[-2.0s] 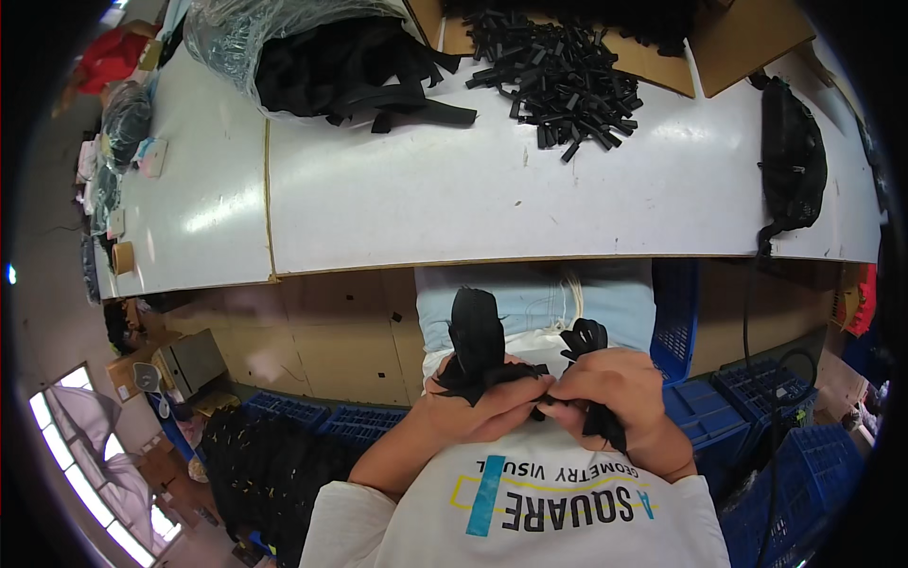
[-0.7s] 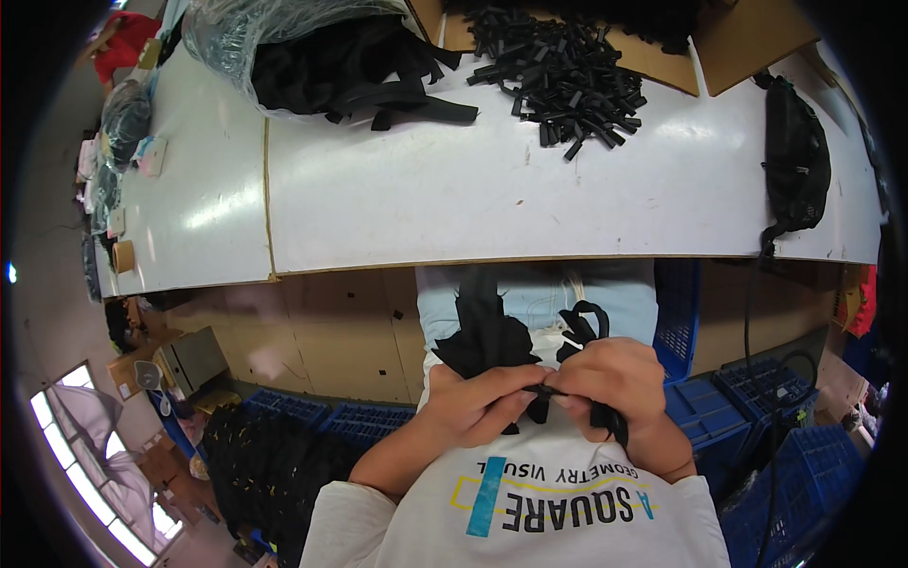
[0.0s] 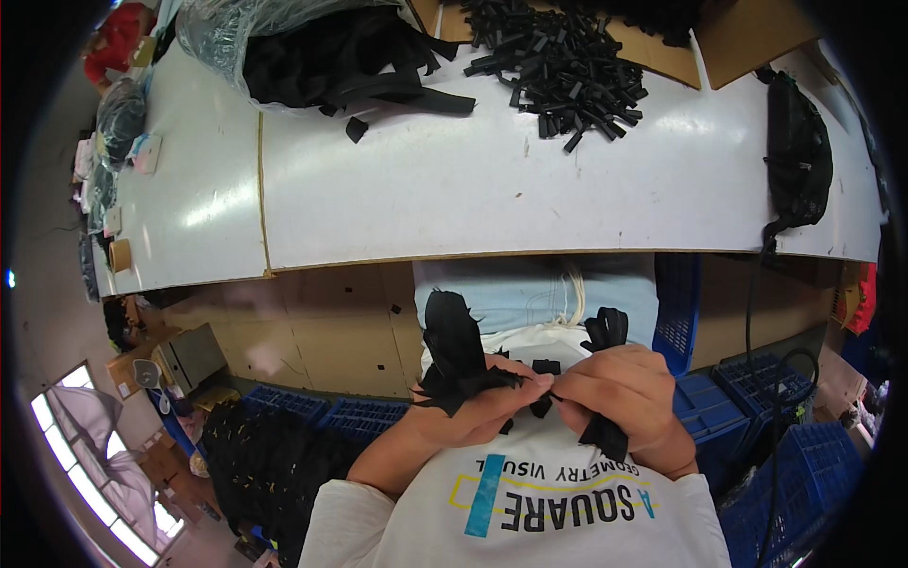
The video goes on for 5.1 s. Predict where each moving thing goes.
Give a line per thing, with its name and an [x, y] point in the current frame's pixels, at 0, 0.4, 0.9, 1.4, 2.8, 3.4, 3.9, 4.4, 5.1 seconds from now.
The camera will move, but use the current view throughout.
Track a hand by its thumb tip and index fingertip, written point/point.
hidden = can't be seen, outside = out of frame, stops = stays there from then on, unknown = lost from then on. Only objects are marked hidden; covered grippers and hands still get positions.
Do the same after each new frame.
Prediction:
bundle of black fabric strips: [457, 358] [458, 361] [454, 361] [452, 351] [458, 390] [464, 382] [452, 335] [458, 338] [468, 344]
black fabric strip: [603, 432] [598, 434] [593, 427] [594, 419] [582, 404] [587, 375] [595, 395] [594, 414] [596, 409]
left hand: [513, 406]/[547, 380] [515, 394]/[551, 380] [528, 385]/[541, 370] [526, 374]/[530, 367] [541, 377]/[537, 377] [537, 374]/[537, 370] [509, 359]/[531, 358] [535, 381]/[538, 372] [508, 375]/[536, 376]
right hand: [557, 405]/[562, 382] [563, 406]/[564, 377] [557, 405]/[561, 376] [551, 393]/[559, 369] [546, 391]/[554, 377] [551, 387]/[558, 374] [545, 386]/[549, 374] [540, 399]/[553, 383] [545, 397]/[557, 381]

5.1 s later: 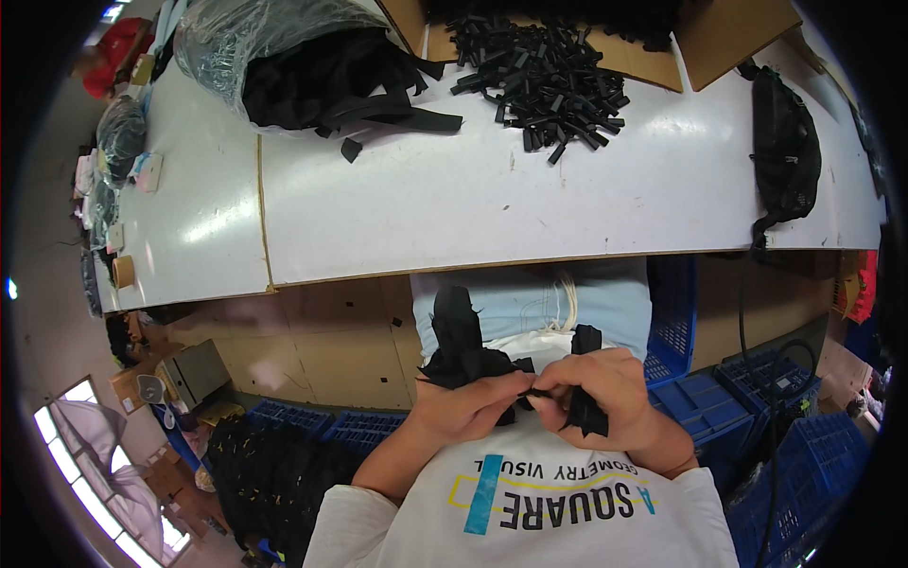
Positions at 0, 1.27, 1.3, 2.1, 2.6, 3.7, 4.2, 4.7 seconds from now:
bundle of black fabric strips: [461, 351] [447, 384] [447, 386] [433, 379] [424, 343] [455, 311] [469, 303] [461, 323]
black fabric strip: [585, 409] [580, 411] [581, 412] [565, 384] [584, 370] hidden hidden hidden
left hand: [500, 380]/[526, 380] [529, 387]/[536, 379] [529, 389]/[533, 380] [502, 376]/[516, 368] [485, 359]/[506, 361] [511, 334]/[523, 326] [507, 347]/[524, 330] [511, 360]/[528, 343]
right hand: [535, 399]/[545, 383] [536, 402]/[544, 377] [533, 402]/[544, 377] [525, 384]/[533, 368] [545, 378]/[544, 361] [539, 352]/[541, 317] [528, 362]/[537, 348] [524, 373]/[541, 358]

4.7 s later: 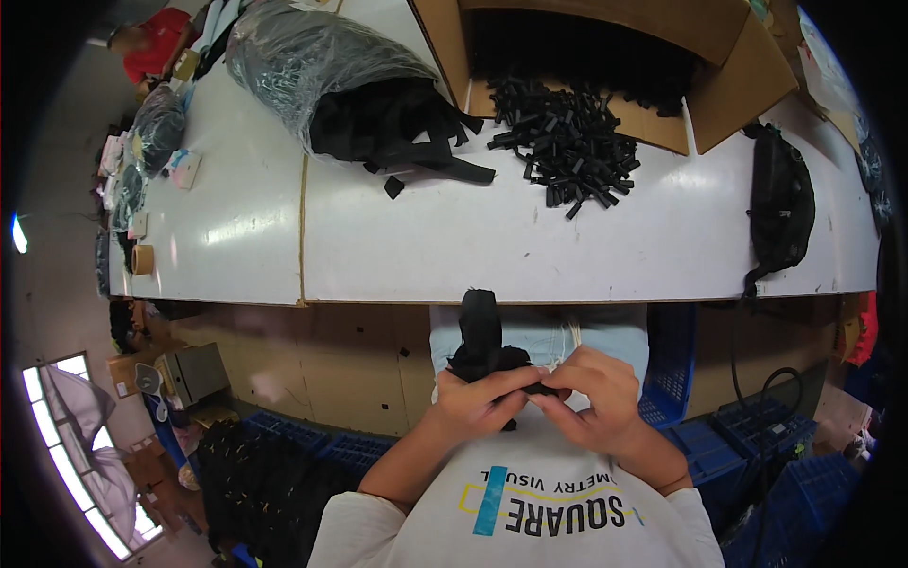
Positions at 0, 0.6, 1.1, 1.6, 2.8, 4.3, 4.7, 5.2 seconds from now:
bundle of black fabric strips: [482, 349] [474, 365] [478, 369] [487, 361] [477, 378] [483, 364] stops
left hand: [521, 385]/[539, 369] [524, 395]/[538, 385] [528, 399]/[542, 387] [517, 394]/[533, 390] [527, 409]/[542, 387] [529, 397]/[540, 385] stops
right hand: [533, 394]/[549, 380] [526, 407]/[545, 395] stops

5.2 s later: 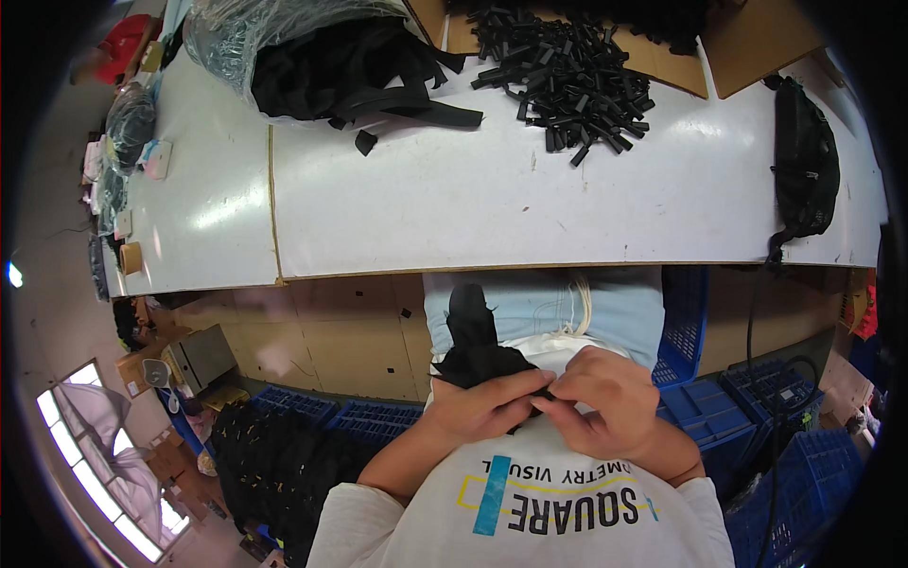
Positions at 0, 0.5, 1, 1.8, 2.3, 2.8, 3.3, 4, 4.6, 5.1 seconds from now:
bundle of black fabric strips: [475, 351] [486, 348] [481, 348] [479, 352] [493, 342] [488, 349] [509, 334] [518, 334] [512, 326] [528, 331]
left hand: [535, 381]/[550, 371] [531, 385]/[548, 375] [535, 382]/[551, 372] [535, 382]/[551, 370] [543, 383]/[547, 377] [537, 381]/[551, 376] [539, 382]/[549, 367] [543, 383]/[546, 377] [556, 382]/[549, 369] [558, 390]/[555, 376]
right hand: [533, 400]/[554, 390] [533, 404]/[554, 392] [534, 401]/[556, 389] [539, 396]/[558, 387] [538, 399]/[560, 389] [534, 402]/[556, 392] [541, 389]/[564, 379] [570, 355]/[567, 353] [575, 368]/[582, 361] [599, 382]/[582, 376]

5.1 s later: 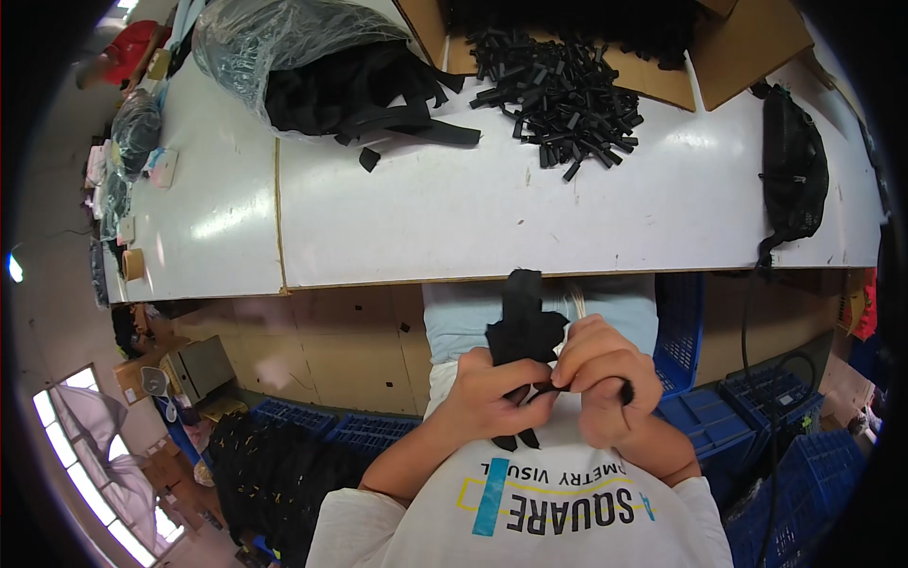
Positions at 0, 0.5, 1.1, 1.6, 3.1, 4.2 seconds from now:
bundle of black fabric strips: [524, 337] [517, 340] [487, 320] [481, 312] [452, 307] [412, 286]
black fabric strip: [624, 392] [578, 367] [707, 341] [561, 391] [587, 246] [653, 158]
left hand: [553, 392]/[550, 378] [551, 399]/[540, 392] [509, 366]/[517, 361] [506, 357]/[522, 351] [501, 321]/[504, 313] [461, 326]/[452, 327]
right hand: [590, 378]/[575, 374] [565, 351]/[556, 330] [757, 332]/[740, 312] [556, 396]/[557, 391] [570, 241]/[577, 235] [639, 160]/[647, 151]

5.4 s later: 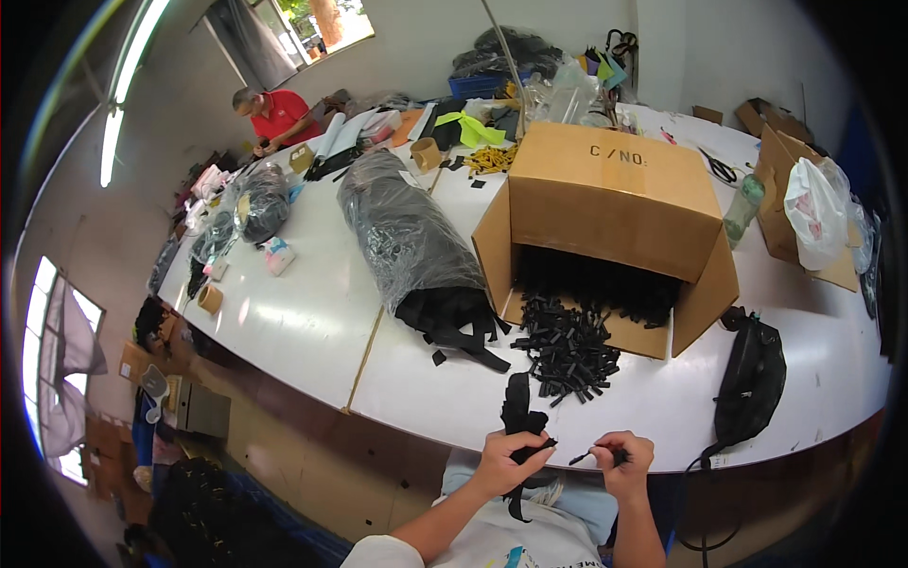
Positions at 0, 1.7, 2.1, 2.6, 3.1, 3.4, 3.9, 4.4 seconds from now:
bundle of black fabric strips: [522, 422] [501, 461] [496, 451] [484, 451] [467, 436] [468, 444] [474, 462] [489, 457]
black fabric strip: [619, 456] [562, 495] [561, 489] [565, 475] [557, 495] [543, 518] stops
small black loop piece: [579, 459] [529, 472] hidden hidden hidden hidden hidden hidden
left hand: [550, 452]/[546, 444] [525, 478]/[529, 479] [524, 475]/[530, 469] [521, 473]/[530, 471] [499, 466]/[511, 464] [502, 478]/[512, 479] [505, 494]/[512, 484] [512, 493]/[526, 488]
right hand: [595, 444]/[601, 444] [540, 475]/[543, 474] [536, 476]/[542, 472] [538, 471]/[538, 458] [528, 478]/[532, 472] [521, 495]/[523, 483] [529, 504]/[528, 494] [514, 504]/[528, 496]

